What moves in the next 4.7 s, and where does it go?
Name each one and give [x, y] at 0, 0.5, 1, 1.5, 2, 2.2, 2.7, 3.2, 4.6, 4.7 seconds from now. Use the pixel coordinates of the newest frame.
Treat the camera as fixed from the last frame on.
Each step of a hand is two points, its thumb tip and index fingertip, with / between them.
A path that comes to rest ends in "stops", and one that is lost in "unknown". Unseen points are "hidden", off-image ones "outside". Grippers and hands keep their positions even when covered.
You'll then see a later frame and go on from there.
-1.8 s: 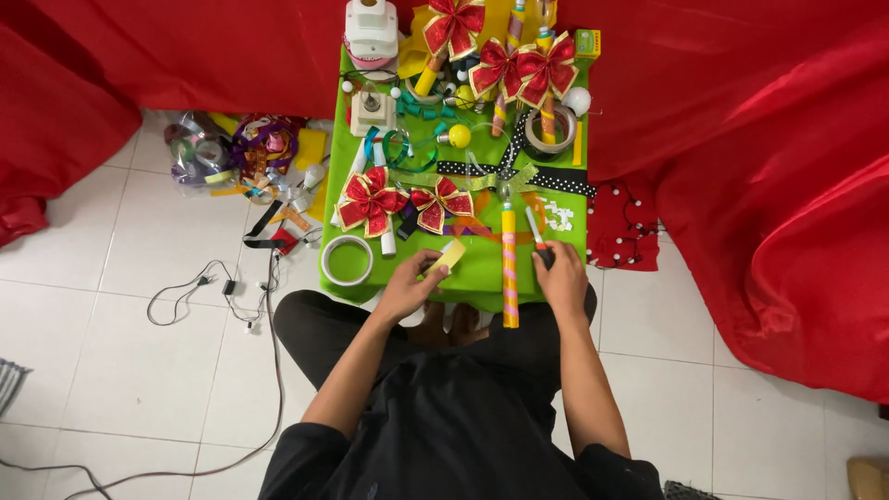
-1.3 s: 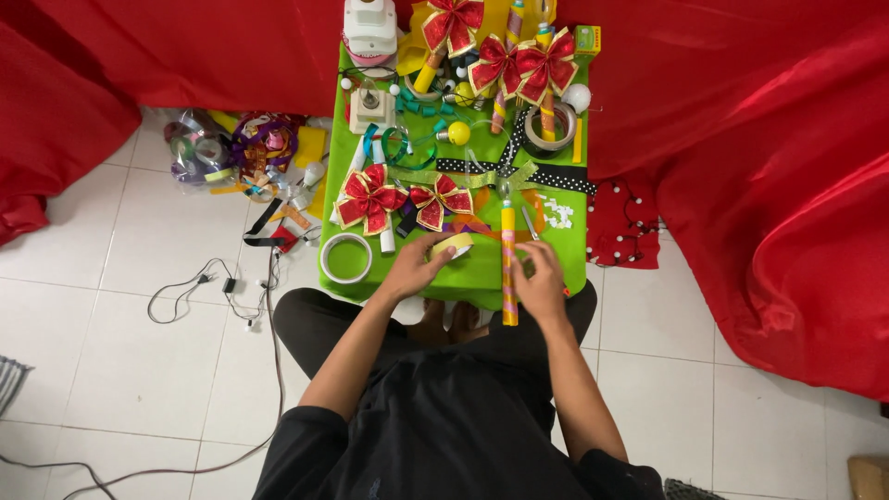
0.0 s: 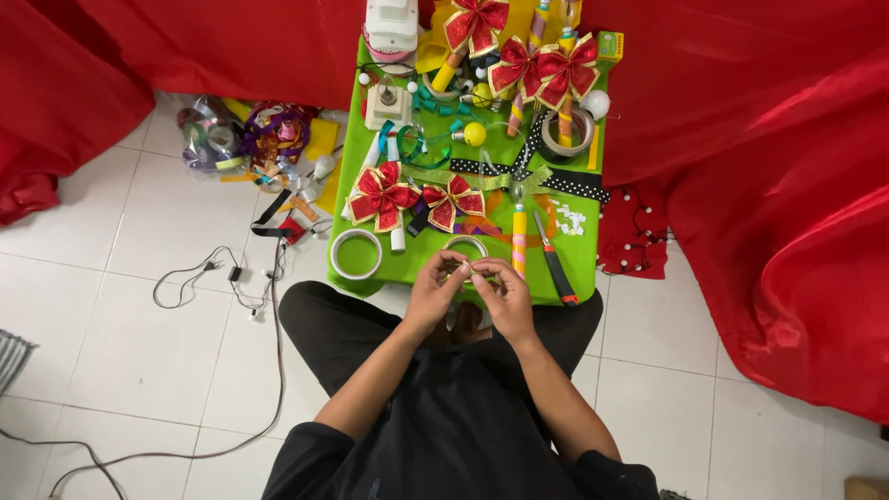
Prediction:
red bow with gold trim: [451, 201] [451, 201] [451, 201] [464, 192] [457, 222] [441, 211] [422, 209] [422, 216] [461, 243] [461, 242]
left hand: [469, 267]/[466, 259] [473, 265]/[471, 254] [438, 202]/[448, 182] [450, 208]/[452, 163] [457, 233]/[447, 215] [440, 220]/[427, 205] [419, 213]/[422, 207] [419, 215]/[424, 210] [460, 263]/[450, 249] [458, 262]/[449, 250]
right hand: [473, 276]/[472, 270] [491, 272]/[486, 270] [524, 271]/[522, 266] [525, 266]/[521, 263] [484, 246]/[480, 245] [479, 244]/[476, 244] [491, 241]/[489, 243] [468, 233]/[467, 234] [471, 257]/[468, 255] [470, 259]/[467, 256]

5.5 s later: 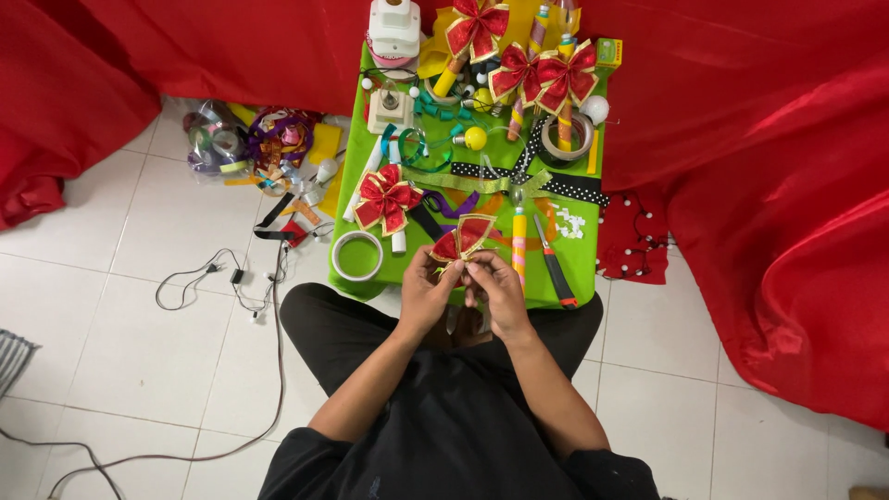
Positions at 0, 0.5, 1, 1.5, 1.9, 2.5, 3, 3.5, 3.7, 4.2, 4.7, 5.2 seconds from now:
red bow with gold trim: [463, 244] [474, 246] [477, 247] [522, 261] [607, 256] [598, 252] [554, 231] [533, 244] [524, 244] [523, 245] [525, 252] [533, 252]
yellow and pink striped candle with bulb: [520, 256] [520, 256] [520, 256] [520, 256] [522, 261] [518, 261] [506, 293] [502, 292] [503, 294] [504, 296] [504, 289] [505, 285]
left hand: [464, 265]/[453, 254] [478, 268]/[467, 255] [482, 271]/[468, 255] [491, 267]/[482, 251] [527, 274]/[510, 245] [522, 262]/[507, 236] [505, 303]/[501, 258] [506, 308]/[498, 260] stops
right hand: [473, 264]/[470, 261] [488, 262]/[482, 265] [492, 260]/[485, 264] [537, 268]/[533, 270] [626, 268]/[615, 272] [618, 271]/[606, 263] [561, 251]/[553, 239] [538, 272]/[523, 245] [533, 290]/[517, 248] [525, 293]/[516, 251] [517, 297]/[514, 254] [508, 294]/[516, 249]

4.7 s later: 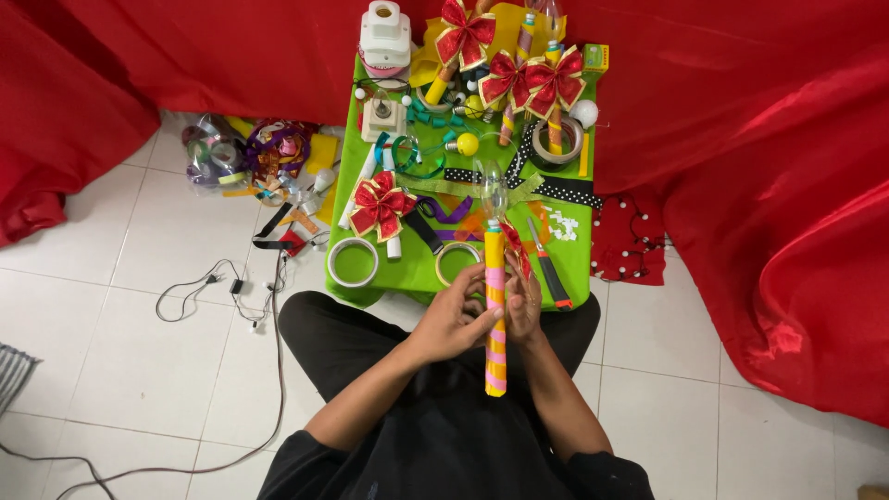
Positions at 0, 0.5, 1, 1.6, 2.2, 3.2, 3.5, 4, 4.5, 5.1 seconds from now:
red bow with gold trim: [517, 253] [525, 253] [528, 240] [535, 247] [502, 257] [491, 258] [490, 258] stops
yellow and pink striped candle with bulb: [495, 289] [496, 285] [499, 278] [506, 270] [485, 255] stops
left hand: [498, 311]/[490, 261] [497, 313]/[487, 262] [497, 303]/[489, 251] [488, 272]/[480, 255] [493, 268]/[478, 242] [483, 262]/[473, 236] [482, 261]/[472, 236] [493, 272]/[471, 239] [486, 268]/[468, 237] [479, 266]/[463, 239]
right hand: [510, 297]/[507, 255] [501, 295]/[509, 250] [501, 286]/[514, 243] [506, 285]/[522, 251] [480, 282]/[492, 264] [470, 285]/[486, 259] [469, 289]/[485, 260] [469, 290]/[485, 258] [469, 287]/[482, 262] [480, 290]/[479, 265]

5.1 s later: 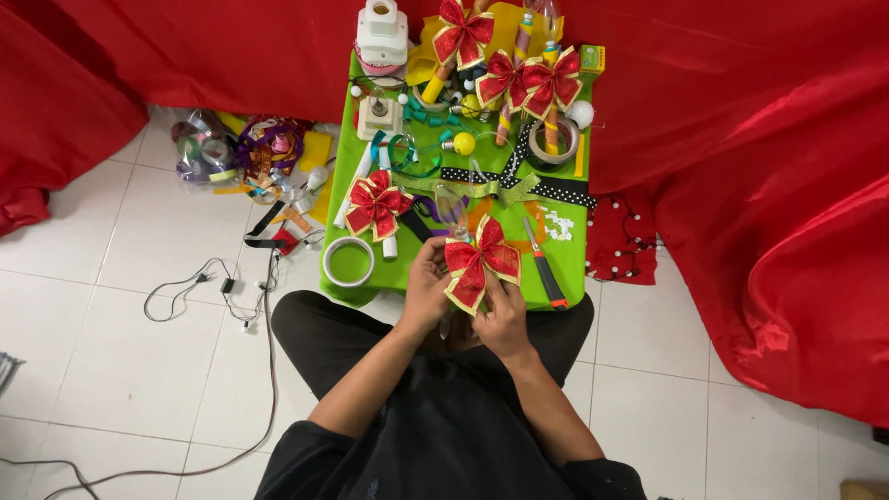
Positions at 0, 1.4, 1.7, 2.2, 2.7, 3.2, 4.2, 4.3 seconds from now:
red bow with gold trim: [479, 260] [446, 256] [446, 264] [487, 199] [525, 54] [527, 49] [502, 49] [502, 49]
yellow and pink striped candle with bulb: [475, 258] [452, 266] [451, 268] [482, 228] [517, 79] [517, 78] [500, 92] [500, 92]
left hand: [475, 268]/[458, 240] [454, 275]/[430, 230] [455, 282]/[434, 238] [450, 281]/[448, 244] [445, 330]/[457, 299] [439, 332]/[451, 300] [519, 367]/[532, 311] [519, 380]/[530, 318]
right hand: [476, 292]/[475, 267] [465, 305]/[474, 284] [463, 304]/[471, 286] [473, 262]/[475, 245] [505, 109]/[516, 100] [508, 110]/[526, 94] [528, 370]/[532, 312] [537, 387]/[532, 319]

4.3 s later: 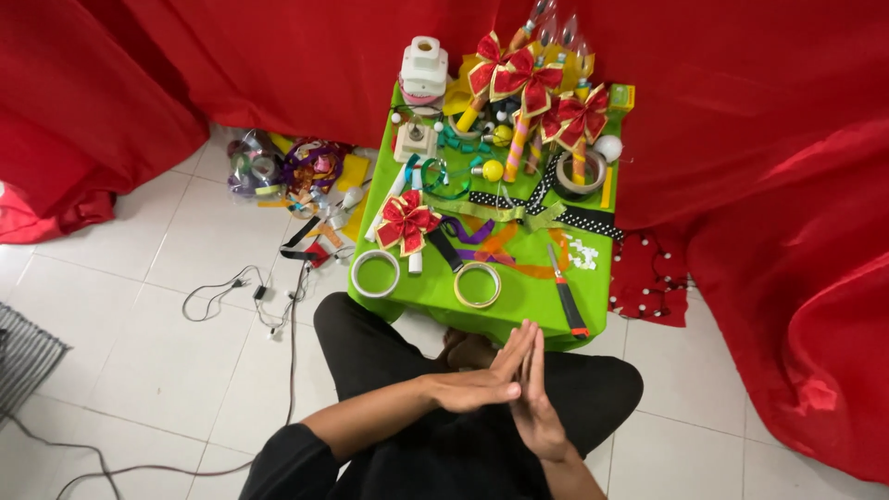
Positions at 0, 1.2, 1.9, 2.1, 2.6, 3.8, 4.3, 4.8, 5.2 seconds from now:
white tape roll: [375, 274] [378, 263] [466, 299] [465, 296] [405, 280] [376, 276] stops
left hand: [515, 386]/[532, 330] [392, 286]/[387, 274] [436, 322]/[442, 313] [455, 327]/[452, 304] [397, 309]/[405, 297] [452, 253]/[448, 243] [386, 231]/[372, 207] [401, 238]/[397, 191] [406, 241]/[403, 198]
right hand: [533, 396]/[534, 331] [500, 360]/[499, 331] [482, 317]/[492, 286] [483, 314]/[485, 289] [509, 298]/[510, 288] [496, 295]/[502, 288] [500, 298]/[505, 288] stops

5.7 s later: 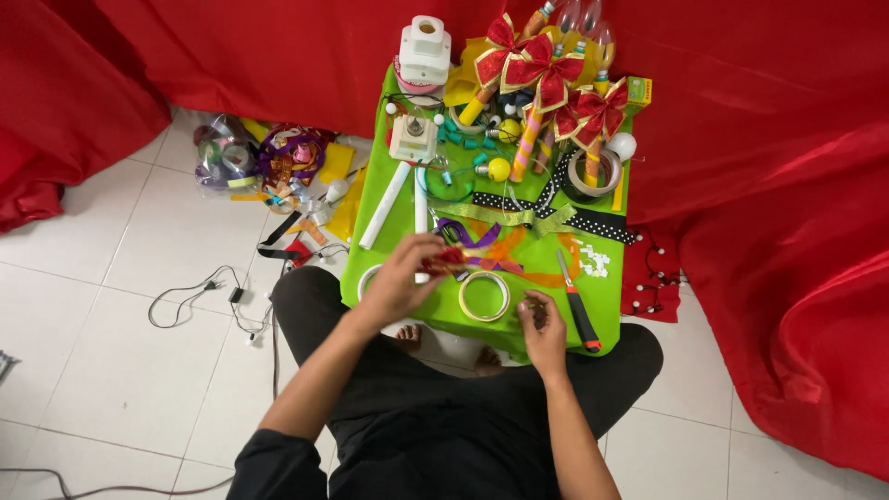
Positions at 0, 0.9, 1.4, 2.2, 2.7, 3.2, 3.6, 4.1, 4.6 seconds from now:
red bow with gold trim: [444, 260] [431, 234] [399, 218] stops
black ribbon strip: [447, 256] [447, 256] [447, 256] [447, 256] [447, 256] [447, 256] [447, 256] [454, 258] [488, 267]
left hand: [444, 277]/[443, 252] [378, 263]/[368, 249] [381, 282]/[372, 262] [405, 303]/[388, 275] [418, 307]/[398, 277] [456, 306]/[464, 300] stops
right hand: [521, 307]/[524, 295] [435, 237]/[450, 216] [422, 239]/[428, 212] [492, 294]/[497, 284] [501, 297]/[500, 287] [511, 286]/[509, 282] [455, 258]/[462, 248] [456, 250]/[459, 244] [502, 262]/[504, 257]

